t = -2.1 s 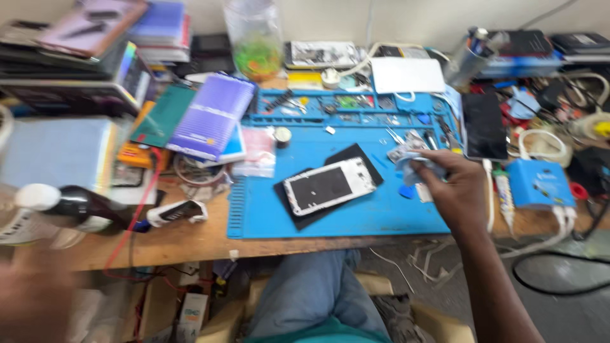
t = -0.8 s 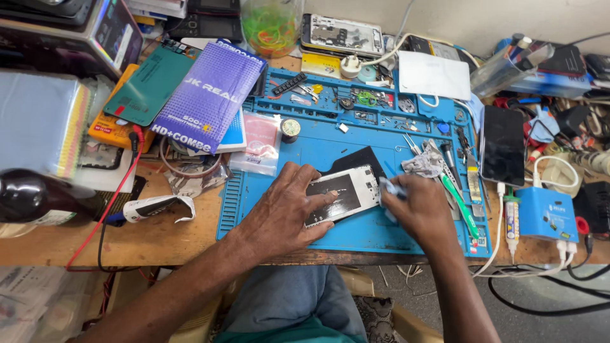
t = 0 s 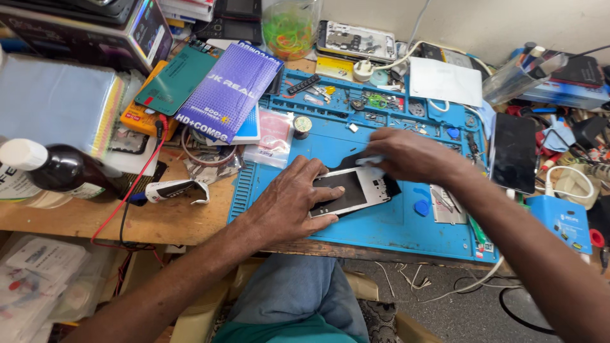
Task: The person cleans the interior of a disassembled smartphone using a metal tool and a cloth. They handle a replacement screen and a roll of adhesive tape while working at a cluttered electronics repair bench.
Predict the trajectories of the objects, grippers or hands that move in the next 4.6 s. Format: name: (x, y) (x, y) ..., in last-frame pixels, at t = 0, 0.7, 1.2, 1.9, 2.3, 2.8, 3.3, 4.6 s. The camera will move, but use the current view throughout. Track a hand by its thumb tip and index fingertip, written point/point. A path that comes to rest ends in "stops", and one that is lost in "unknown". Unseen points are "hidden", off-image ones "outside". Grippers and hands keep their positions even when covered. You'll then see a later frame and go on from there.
white smartphone frame with black centre: (345, 191) (342, 197) (346, 204) (347, 203) (346, 205) stops
light blue cleaning cloth: (370, 159) (363, 170) (330, 176) (394, 193) (311, 172) (311, 171) (333, 175) (304, 172)
left hand: (333, 220)/(341, 190) (331, 224)/(343, 194) (320, 220)/(329, 201) (320, 224)/(330, 201) (322, 224)/(330, 202) (314, 219)/(327, 202) (320, 219)/(327, 204) (311, 219)/(322, 205)
right hand: (377, 170)/(360, 160) (367, 178)/(354, 168) (337, 180)/(330, 172) (390, 201)/(381, 186) (315, 179)/(308, 165) (316, 177)/(307, 164) (326, 181)/(323, 171) (309, 173)/(295, 168)

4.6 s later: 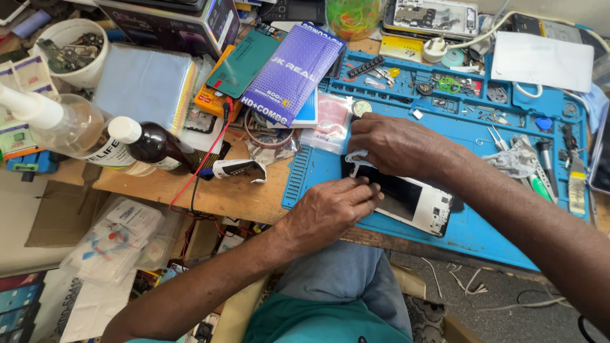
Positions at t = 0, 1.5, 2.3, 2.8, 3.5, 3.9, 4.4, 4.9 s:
white smartphone frame with black centre: (401, 200) (381, 157) (377, 159) (382, 182) (378, 190) stops
light blue cleaning cloth: (358, 159) (419, 212) (401, 164) (409, 206) (396, 165) (397, 176) (394, 164) (395, 148)
left hand: (362, 207)/(375, 195) (390, 156)/(365, 103) (380, 161)/(352, 102) (377, 183)/(350, 119) (375, 197)/(346, 133) stops
right hand: (364, 160)/(349, 154) (412, 204)/(417, 198) (395, 164)/(406, 158) (404, 206)/(412, 198) (389, 165)/(402, 154) (396, 179)/(406, 169) (390, 165)/(401, 152) (390, 153)/(398, 145)

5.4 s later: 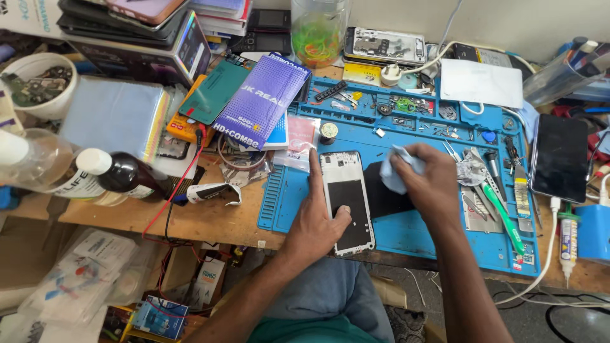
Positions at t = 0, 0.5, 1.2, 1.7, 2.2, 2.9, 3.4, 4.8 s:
white smartphone frame with black centre: (347, 203) (352, 217) (348, 231) (344, 228) (346, 227) (348, 231) (350, 229) (350, 226)
light blue cleaning cloth: (398, 169) (380, 210) (340, 187) (371, 184) (375, 191) (372, 193) (364, 185) (372, 187)
left hand: (345, 209)/(306, 150) (351, 190)/(350, 164) (351, 199)/(354, 191) (348, 196)/(354, 186) (350, 197)/(356, 179) (352, 201)/(356, 183) (351, 198)/(356, 193) (353, 195)/(357, 192)
right hand: (392, 158)/(394, 157) (369, 194)/(372, 187) (340, 177)/(339, 167) (353, 176)/(355, 164) (367, 173)/(371, 163) (367, 180)/(376, 184) (361, 180)/(359, 171) (361, 177)/(364, 173)

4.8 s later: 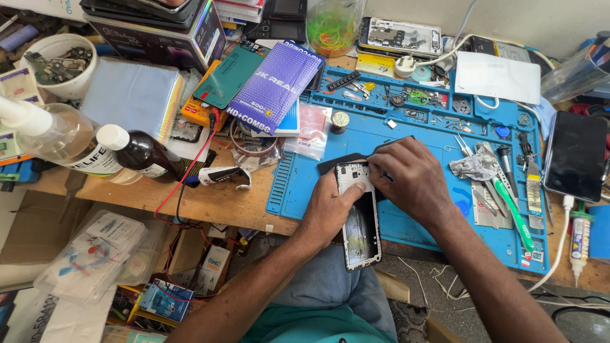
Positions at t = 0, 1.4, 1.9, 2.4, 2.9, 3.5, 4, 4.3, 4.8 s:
white smartphone frame with black centre: (357, 215) (357, 214) (357, 216) (358, 216) (357, 214) (355, 214) (355, 204) (348, 179) (348, 182)
light blue cleaning cloth: (383, 173) (397, 173) (397, 173) (397, 173) (415, 171) (376, 197) (410, 238) (387, 220) (368, 187)
left hand: (362, 185)/(365, 183) (361, 185)/(367, 173) (361, 184)/(367, 179) (358, 184)/(364, 175) (359, 185)/(366, 176) (357, 186)/(361, 173) (355, 175)/(363, 161) (349, 150)/(350, 135) (347, 155)/(349, 136)
right hand: (370, 167)/(374, 163) (436, 163)/(426, 135) (382, 193)/(356, 170) (375, 194)/(351, 173) (412, 167)/(411, 156) (374, 185)/(376, 183) (415, 232)/(412, 229) (386, 211)/(389, 205) (365, 184)/(376, 184)

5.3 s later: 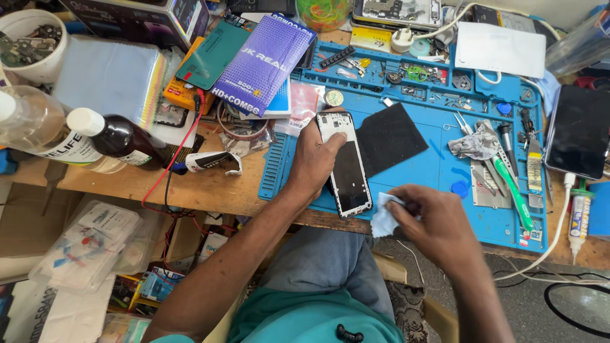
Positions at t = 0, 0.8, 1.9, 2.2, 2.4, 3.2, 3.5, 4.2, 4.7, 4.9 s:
light blue cleaning cloth: (386, 214) (460, 103) stops
slim metal scraping tool: (496, 178) hidden (488, 162) (575, 177) (538, 216) (431, 251) (432, 253) (429, 251) (416, 246) (417, 240)
left hand: (343, 136)/(344, 114) (341, 137)/(317, 94) (348, 166)/(341, 127) stops
right hand: (389, 205)/(390, 195) (516, 140)/(517, 117) (482, 170)/(491, 154) (533, 197)/(544, 173) (505, 225)/(508, 207) (400, 220)/(399, 208) (400, 220)/(399, 210) (398, 220)/(397, 207) (386, 210)/(386, 196) (384, 206)/(386, 194)

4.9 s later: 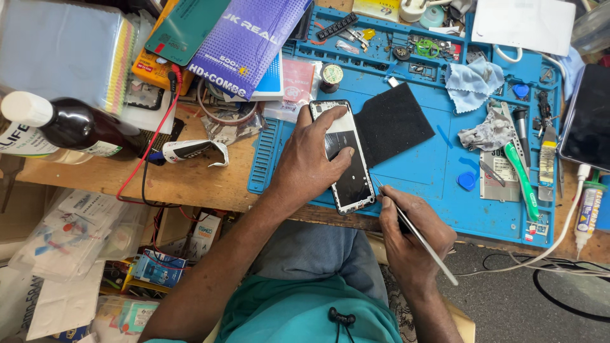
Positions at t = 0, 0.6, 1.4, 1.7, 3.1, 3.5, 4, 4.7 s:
slim metal scraping tool: (418, 236) (411, 240) (411, 228) (409, 232) (403, 185) (403, 181) (401, 167) (398, 156)
right hand: (385, 198)/(387, 186) (384, 200)/(385, 187) (384, 194)/(385, 181) (381, 193)/(384, 178) (374, 162)/(376, 147) (374, 154)/(377, 139) (372, 144)/(375, 130) (370, 134)/(372, 121)

